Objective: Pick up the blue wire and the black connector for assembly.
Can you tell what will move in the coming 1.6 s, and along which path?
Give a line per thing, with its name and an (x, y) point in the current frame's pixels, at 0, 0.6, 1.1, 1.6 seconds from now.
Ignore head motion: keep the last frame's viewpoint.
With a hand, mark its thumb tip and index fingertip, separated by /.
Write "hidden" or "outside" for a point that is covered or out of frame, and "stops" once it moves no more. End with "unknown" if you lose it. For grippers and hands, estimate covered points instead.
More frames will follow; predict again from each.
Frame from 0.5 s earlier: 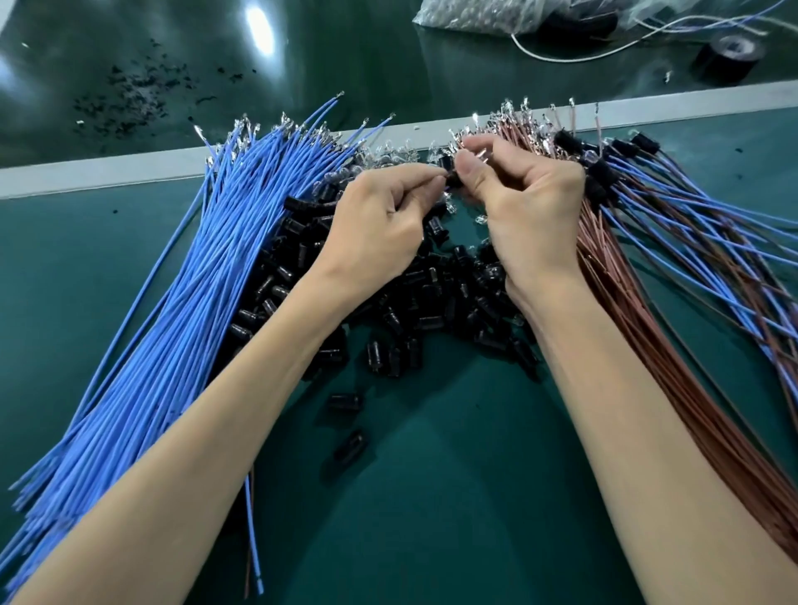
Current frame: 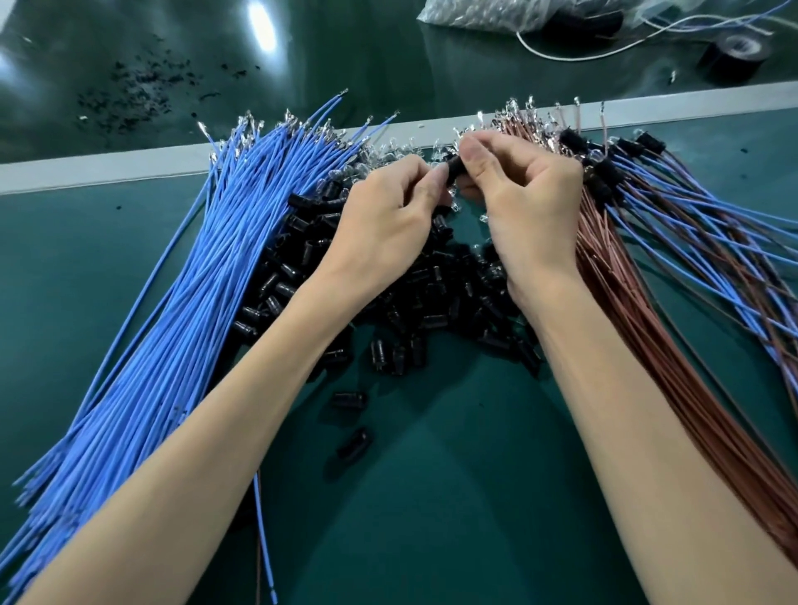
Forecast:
black connector: (454, 168) (439, 164) (445, 130) (445, 125)
blue wire: (258, 499) (257, 490) (254, 482) (255, 472)
left hand: (441, 165)/(437, 203) (420, 164)/(428, 186) (403, 161)/(428, 166) (408, 156)/(425, 185)
right hand: (457, 139)/(458, 141) (437, 138)/(436, 143) (422, 117)/(441, 142) (409, 116)/(432, 104)

